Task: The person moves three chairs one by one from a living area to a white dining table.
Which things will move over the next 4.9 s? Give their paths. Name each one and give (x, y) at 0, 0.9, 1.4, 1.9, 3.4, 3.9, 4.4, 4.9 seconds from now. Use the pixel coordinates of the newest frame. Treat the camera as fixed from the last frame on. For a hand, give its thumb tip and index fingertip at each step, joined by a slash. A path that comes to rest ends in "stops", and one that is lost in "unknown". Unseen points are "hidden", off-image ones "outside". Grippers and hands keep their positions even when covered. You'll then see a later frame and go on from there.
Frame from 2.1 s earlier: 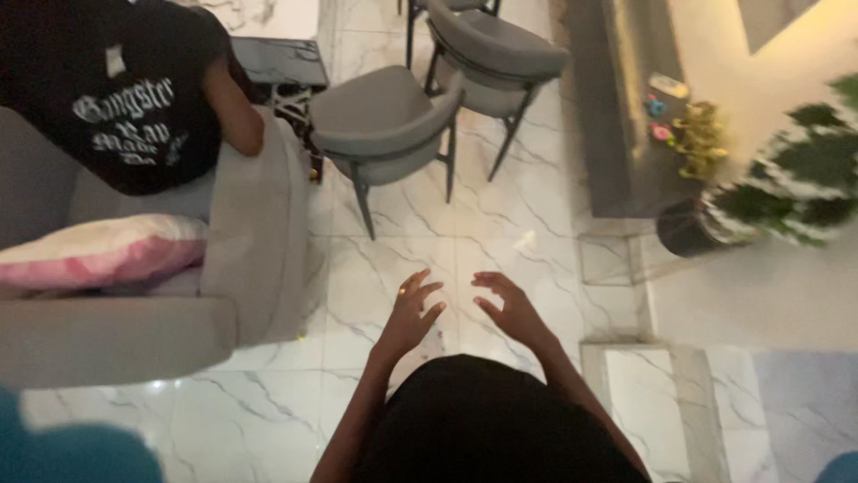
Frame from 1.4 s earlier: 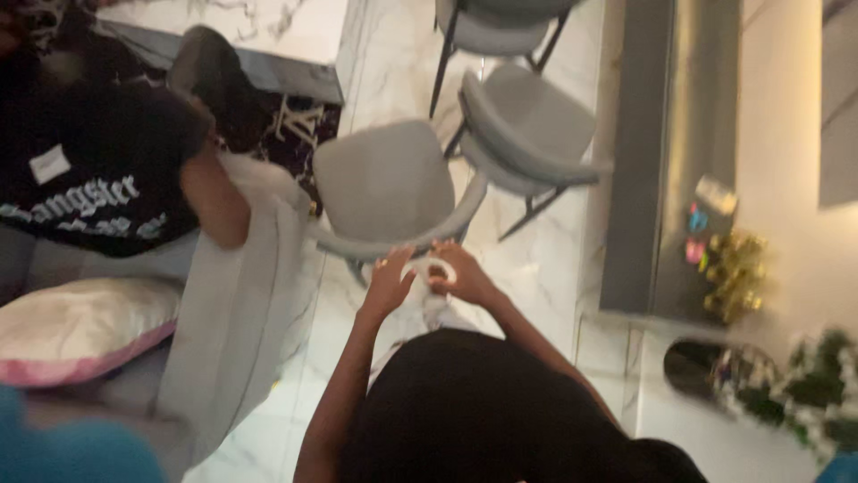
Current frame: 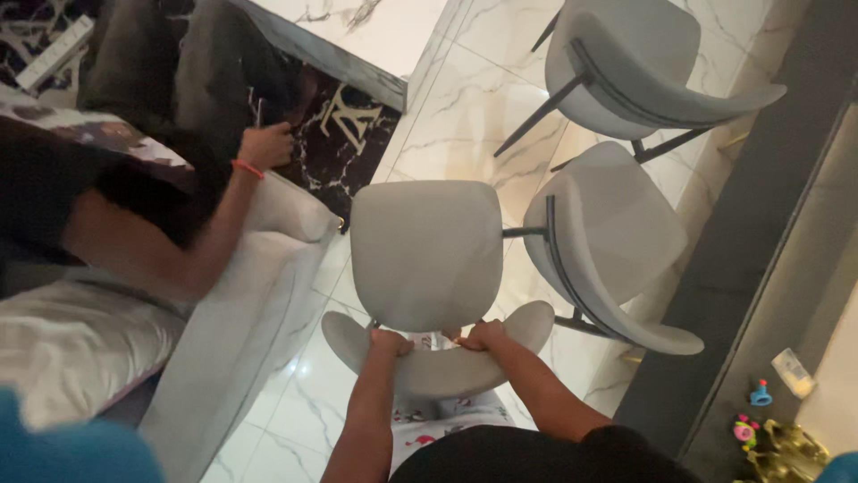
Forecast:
grey upholstered chair with black legs: (429, 282) (456, 339) (457, 377) (432, 459) outside outside outside outside
right hand: (450, 340)/(473, 338) (495, 404)/(504, 382) (507, 451)/(521, 428) outside/(514, 475) unknown

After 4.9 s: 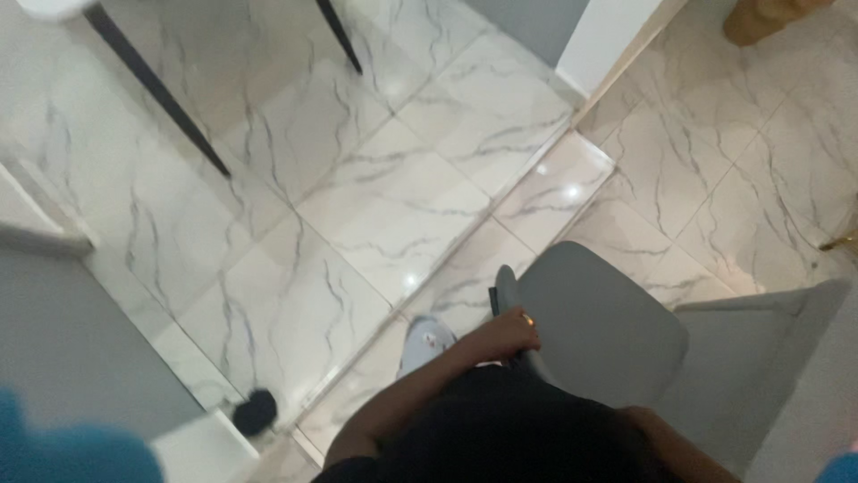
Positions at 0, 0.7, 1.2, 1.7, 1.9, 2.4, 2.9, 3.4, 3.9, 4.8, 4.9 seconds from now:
grey upholstered chair with black legs: (590, 338) (573, 188) (564, 115) (537, 32) outside outside outside outside outside outside outside
left hand: (528, 347)/(530, 350) (522, 218)/(524, 221) (526, 143)/(528, 144) (471, 46)/(478, 46) (448, 3)/outside outside outside outside outside outside outside

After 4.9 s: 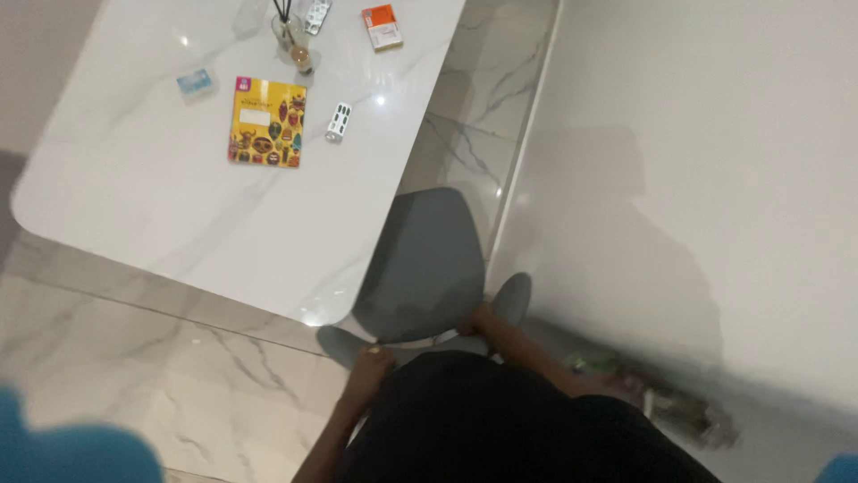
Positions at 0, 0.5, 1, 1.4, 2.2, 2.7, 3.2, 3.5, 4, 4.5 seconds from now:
grey upholstered chair with black legs: (424, 279) (435, 279) (445, 263) (456, 250) (455, 245) (455, 235) (451, 245) (449, 246) (443, 251) (434, 248)
left hand: (395, 368)/(393, 365) (419, 360)/(424, 354) (428, 333)/(433, 330) (430, 319)/(433, 318) (430, 316)/(435, 307) (424, 303)/(425, 306) (422, 324)/(426, 320) (420, 322)/(426, 317) (407, 341)/(414, 329) (403, 344)/(407, 326)
right hand: (453, 324)/(462, 327) (475, 317)/(483, 319) (485, 306)/(491, 307) (491, 275)/(495, 275) (528, 277)/(541, 283) (529, 271)/(542, 274) (527, 270)/(533, 269) (525, 267)/(532, 267) (505, 257)/(507, 258) (490, 231)/(492, 228)

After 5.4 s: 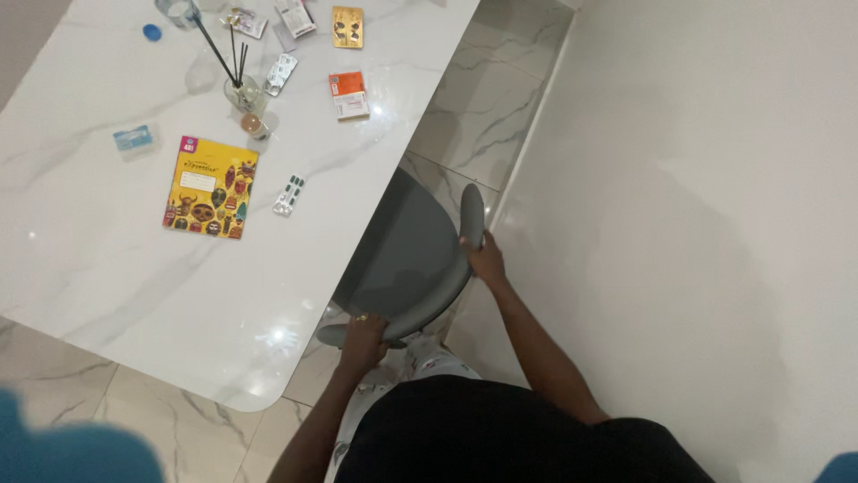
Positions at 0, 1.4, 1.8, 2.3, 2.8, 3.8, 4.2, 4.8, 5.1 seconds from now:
grey upholstered chair with black legs: (409, 262) (440, 226) (438, 211) (434, 211) (430, 214) (434, 210) (435, 215) (424, 217) (436, 214)
left hand: (387, 344)/(388, 325) (447, 295)/(452, 275) (454, 282)/(456, 262) (437, 285)/(445, 263) (418, 286)/(430, 264) (417, 291)/(420, 271) (412, 291)/(418, 272) (396, 297)/(393, 281) (408, 291)/(410, 285)
right hand: (462, 240)/(485, 232) (487, 236)/(502, 224) (494, 215)/(506, 206) (484, 218)/(497, 207) (474, 226)/(482, 215) (478, 222)/(505, 200) (459, 249)/(474, 227) (444, 258)/(490, 239) (467, 250)/(490, 229)

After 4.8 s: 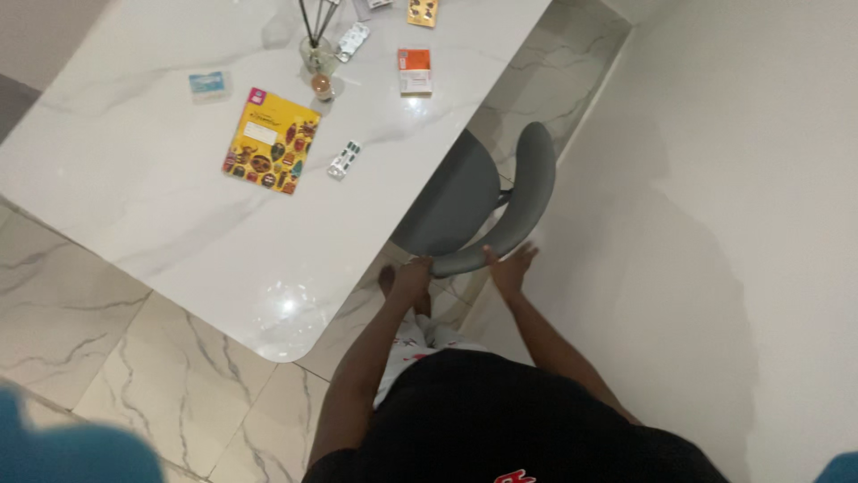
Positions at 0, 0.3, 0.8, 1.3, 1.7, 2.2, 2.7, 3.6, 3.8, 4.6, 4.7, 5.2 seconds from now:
left hand: (432, 277)/(431, 261) (445, 272)/(447, 267) (445, 281)/(452, 271) (431, 277)/(433, 268) (437, 287)/(437, 268) (394, 347)/(382, 329) (300, 419)/(288, 406) outside outside outside outside outside
right hand: (486, 245)/(534, 234) (509, 241)/(534, 225) (517, 242)/(547, 230) (499, 244)/(529, 235) (496, 240)/(539, 225) (450, 280)/(459, 258) (328, 346)/(333, 337) (5, 433)/(8, 417) outside outside outside outside

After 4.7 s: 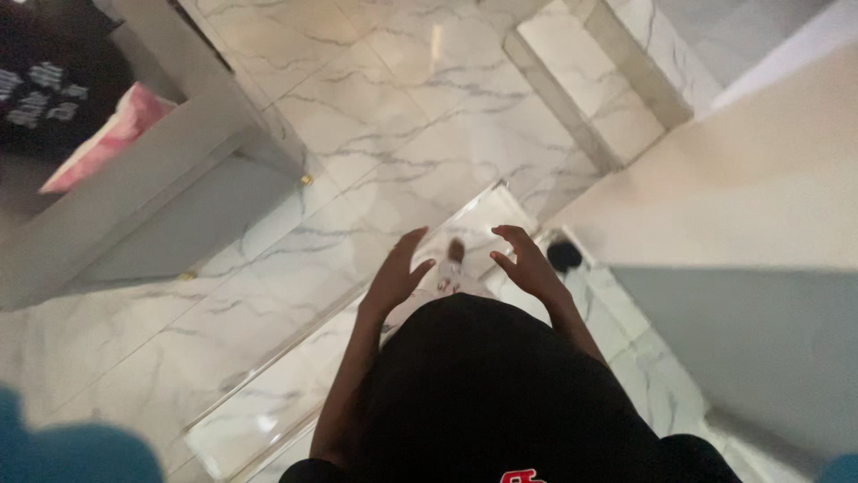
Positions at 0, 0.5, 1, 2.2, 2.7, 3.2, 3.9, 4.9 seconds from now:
left hand: (432, 263)/(424, 231) (421, 88)/(412, 72) outside outside outside outside outside outside
right hand: (493, 256)/(495, 233) (487, 59)/(486, 40) outside outside outside outside unknown

